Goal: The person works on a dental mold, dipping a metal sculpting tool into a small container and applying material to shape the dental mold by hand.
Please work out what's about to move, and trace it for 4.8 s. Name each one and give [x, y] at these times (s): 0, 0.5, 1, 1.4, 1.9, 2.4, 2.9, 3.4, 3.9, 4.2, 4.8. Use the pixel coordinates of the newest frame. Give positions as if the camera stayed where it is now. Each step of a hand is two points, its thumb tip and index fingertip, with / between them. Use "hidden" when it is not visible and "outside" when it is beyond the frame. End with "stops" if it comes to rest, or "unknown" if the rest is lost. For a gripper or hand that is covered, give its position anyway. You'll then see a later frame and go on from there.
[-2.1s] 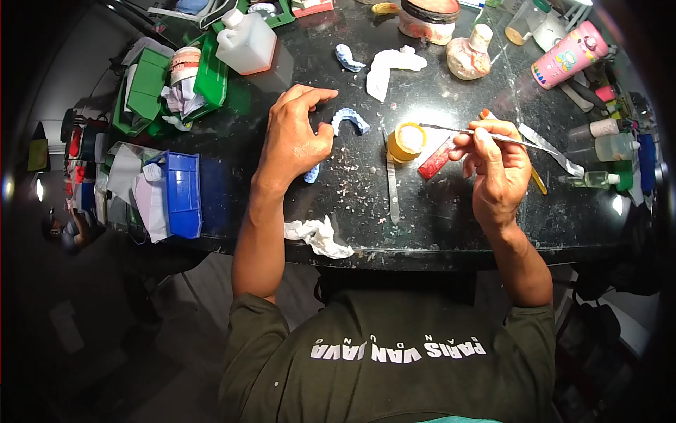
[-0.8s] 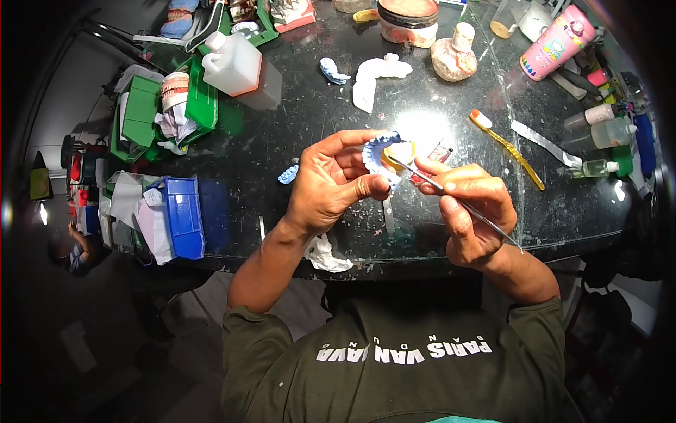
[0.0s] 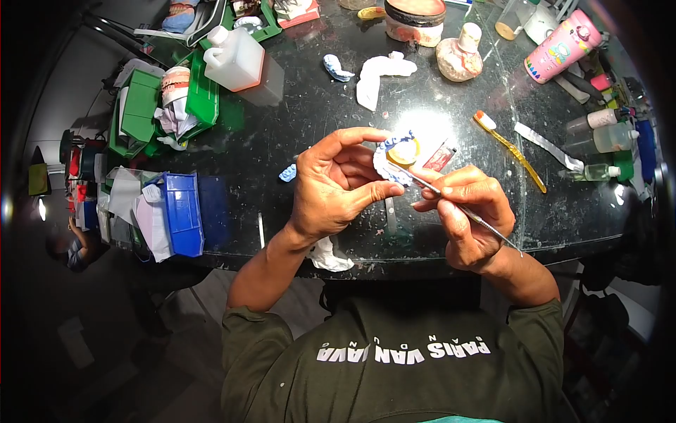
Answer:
thin metal sculpting tool: [456, 205] [458, 210] [453, 212] [451, 213] [451, 217] [446, 220] [452, 220] [450, 212] [452, 214] [447, 217] [440, 221]
right hand: [445, 201]/[444, 191] [444, 204]/[445, 197] [437, 207]/[437, 198] [435, 207]/[436, 200] [431, 213]/[438, 206] [427, 211]/[432, 206] [434, 211]/[440, 208] [435, 205]/[439, 201] [435, 207]/[439, 202] [431, 212]/[435, 207] [428, 221]/[428, 212]

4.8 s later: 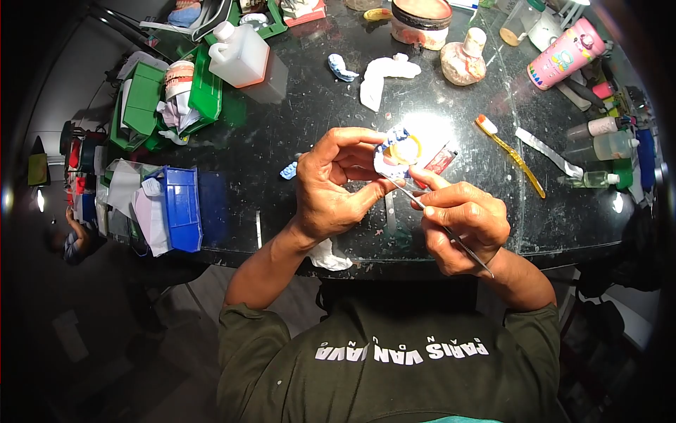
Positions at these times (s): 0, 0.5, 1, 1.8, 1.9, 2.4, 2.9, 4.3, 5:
thin metal sculpting tool: [440, 222] [465, 190] [460, 192] [445, 221] [445, 221] [444, 222] [441, 224] [461, 198] [460, 208]
blue and white dental arch mold: [383, 155] [354, 134] [364, 142] [385, 160] [385, 160] [385, 159] [385, 159] [365, 139] [370, 145]
left hand: [393, 182]/[380, 136] [372, 164]/[346, 115] [381, 171]/[359, 121] [394, 189]/[384, 137] [393, 188]/[384, 136] [395, 188]/[384, 136] [394, 186]/[383, 136] [379, 165]/[356, 124] [386, 173]/[366, 127]
right hand: [429, 222]/[429, 212] [442, 176]/[448, 171] [439, 177]/[444, 175] [437, 211]/[434, 208] [430, 215]/[432, 210] [431, 215]/[432, 211] [428, 216]/[428, 215] [450, 187]/[453, 186] [445, 197]/[447, 192]

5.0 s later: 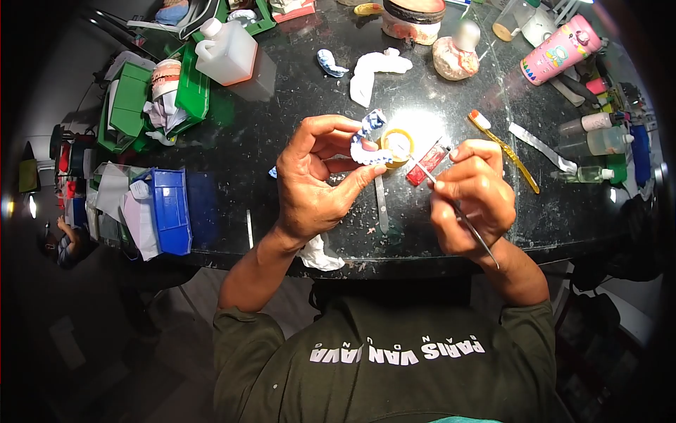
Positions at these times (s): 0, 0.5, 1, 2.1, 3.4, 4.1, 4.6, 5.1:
thin metal sculpting tool: [454, 205] [437, 217] [435, 221] [456, 202] [469, 172] [463, 171] [456, 172] [453, 178]
blue and white dental arch mold: [360, 142] [374, 154] [375, 155] [380, 154] [398, 172] [397, 171] [397, 170] [391, 168]
left hand: [378, 170]/[356, 124] [384, 179]/[371, 133] [383, 180]/[370, 132] [394, 183]/[377, 133] [391, 203]/[395, 160] [393, 209]/[398, 152] [398, 203]/[396, 150] [398, 193]/[389, 146]
right hand: [439, 194]/[441, 189] [424, 211]/[424, 205] [421, 213]/[422, 208] [427, 204]/[424, 189] [423, 170]/[436, 152] [417, 172]/[430, 156] [414, 173]/[423, 157] [408, 185]/[419, 171]

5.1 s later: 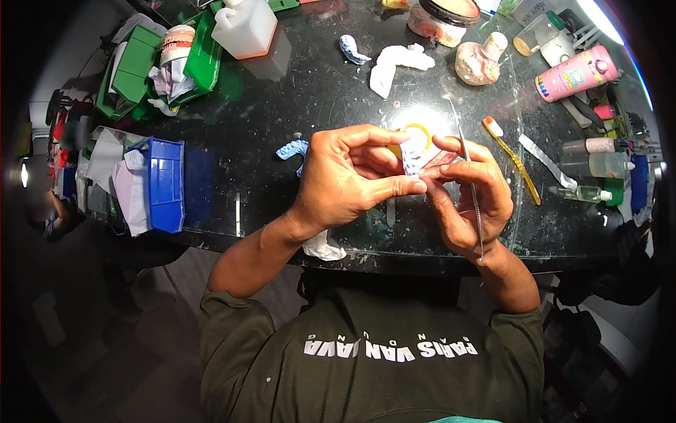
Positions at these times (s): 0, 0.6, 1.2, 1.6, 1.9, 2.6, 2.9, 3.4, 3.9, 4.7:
thin metal sculpting tool: [472, 179] [491, 184] [479, 195] [484, 194] stops
blue and white dental arch mold: [412, 161] [422, 176] [404, 192] [410, 177] stops
blue dental arch mold: [297, 148] [297, 152] [298, 157] [319, 132] [302, 130] [308, 122] [311, 119] [317, 113] [319, 113] [330, 126]
left hand: [416, 187]/[412, 139] [359, 138]/[359, 104] [294, 147]/[295, 135] [300, 134]/[299, 121] [301, 134]/[304, 118] [315, 125]/[321, 108] [316, 124]/[322, 104] [321, 122]/[327, 97] [321, 119]/[326, 96] [323, 126]/[334, 100]
right hand: [426, 180]/[441, 168] [437, 196]/[469, 177] [426, 208]/[454, 189] [431, 197]/[458, 180] [432, 198]/[458, 182] [431, 201]/[460, 183] [431, 201]/[459, 183] [432, 200]/[461, 184] stops

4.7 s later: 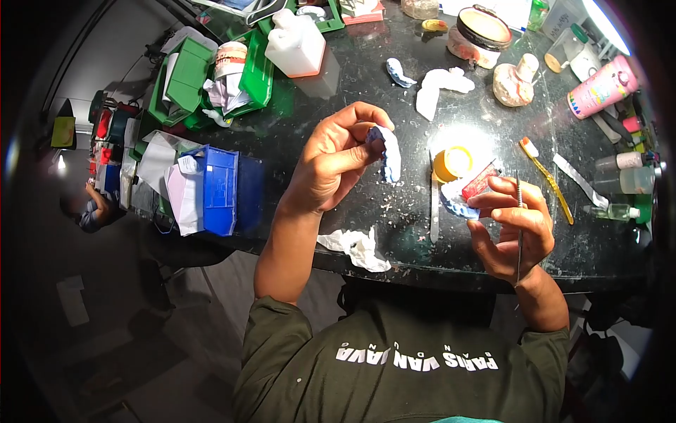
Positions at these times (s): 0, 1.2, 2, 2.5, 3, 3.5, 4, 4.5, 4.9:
thin metal sculpting tool: [520, 216] [523, 216] [513, 215] [510, 213] [513, 209] [511, 203] [512, 203] [523, 199] [518, 182]
blue and white dental arch mold: [453, 201] [459, 195] [447, 192] [444, 196] [442, 175] [423, 168] [424, 170] [419, 155] [424, 160]
blue dental arch mold: [387, 149] [369, 165] [360, 146] stops
left hand: [378, 147]/[388, 124] [358, 160]/[366, 143] [440, 229]/[456, 157] [436, 221]/[456, 163] [437, 207]/[443, 143] [419, 187]/[424, 142] [425, 190]/[426, 144] [416, 175]/[414, 134] [417, 178]/[421, 139]
right hand: [472, 221]/[496, 208] [474, 224]/[502, 211] [466, 224]/[488, 212] [464, 224]/[484, 213] [466, 218]/[488, 202] [471, 208]/[488, 197] [477, 205]/[488, 197] [491, 175]/[496, 164] [485, 166]/[490, 167]

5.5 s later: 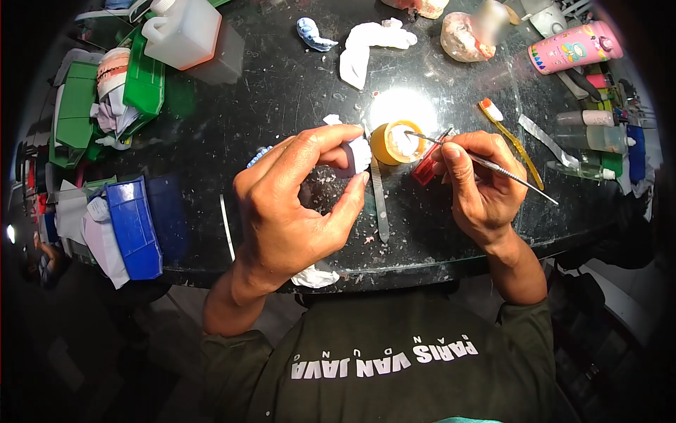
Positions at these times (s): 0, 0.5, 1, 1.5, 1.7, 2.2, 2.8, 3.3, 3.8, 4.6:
thin metal sculpting tool: [485, 163] [487, 164] [478, 166] [483, 166] [479, 168] [478, 172] [477, 223] [458, 214] stops
blue and white dental arch mold: [357, 152] [356, 151] [356, 152] [357, 152] [356, 151] [356, 149] [366, 158] [366, 159] [368, 161] [363, 153]
right hand: [442, 147]/[446, 147] [443, 148]/[448, 147] [435, 149]/[440, 142] [439, 150]/[445, 146] [436, 150]/[441, 143] [437, 155]/[444, 144] [423, 207]/[436, 191] [421, 204]/[430, 192] [419, 202]/[426, 192] [439, 212]/[433, 196]

